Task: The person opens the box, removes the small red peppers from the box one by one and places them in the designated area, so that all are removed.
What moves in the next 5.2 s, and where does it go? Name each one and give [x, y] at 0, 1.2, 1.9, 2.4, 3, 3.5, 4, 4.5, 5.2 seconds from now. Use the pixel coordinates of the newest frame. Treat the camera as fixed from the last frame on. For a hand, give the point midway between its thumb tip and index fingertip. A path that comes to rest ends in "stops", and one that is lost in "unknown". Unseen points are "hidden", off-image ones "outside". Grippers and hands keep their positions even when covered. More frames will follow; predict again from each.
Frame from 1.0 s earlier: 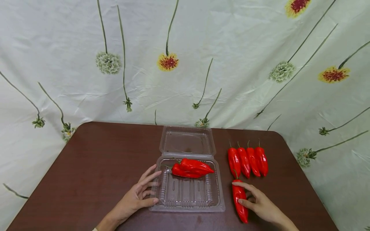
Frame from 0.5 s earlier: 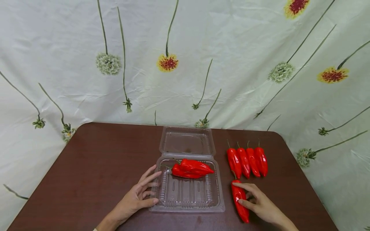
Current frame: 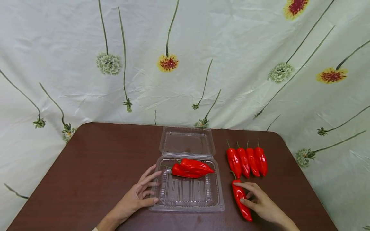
red pepper: [196, 166] [196, 166] [196, 166] [194, 165] [194, 166] [193, 168] [193, 171] [196, 171] [207, 170]
right hand: [229, 192] [222, 178] [197, 169] [185, 166] [184, 167] [184, 169] [182, 169] [184, 170] [195, 166]

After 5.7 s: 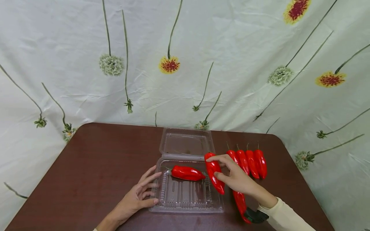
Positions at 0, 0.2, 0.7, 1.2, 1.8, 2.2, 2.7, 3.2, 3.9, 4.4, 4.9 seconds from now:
red pepper: [214, 173] [220, 175] [233, 179] [243, 185] [251, 194] [251, 197] [251, 198] [252, 199] stops
right hand: [203, 168] [208, 169] [221, 173] [232, 178] [240, 187] [240, 191] [240, 193] [240, 192] [241, 191] [243, 189] [239, 182]

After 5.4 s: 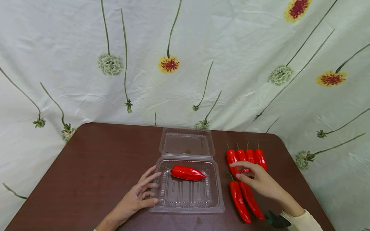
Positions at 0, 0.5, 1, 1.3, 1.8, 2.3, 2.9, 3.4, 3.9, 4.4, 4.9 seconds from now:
red pepper: [187, 173] [187, 173] [187, 173] [187, 173] [187, 174] [186, 180] [186, 183] [186, 186] [187, 181] [194, 178] [204, 174]
right hand: [226, 172] [206, 164] [189, 168] [181, 172] [178, 177] [178, 183] [177, 185] [176, 186] [178, 182] [184, 179] [195, 173]

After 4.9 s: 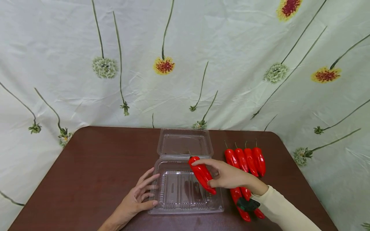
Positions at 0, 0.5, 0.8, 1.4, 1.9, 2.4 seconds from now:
red pepper: [202, 175] [216, 173] [227, 171] [247, 177] [259, 186] [262, 195]
right hand: [192, 174] [207, 171] [217, 168] [235, 170] [246, 178] [249, 186]

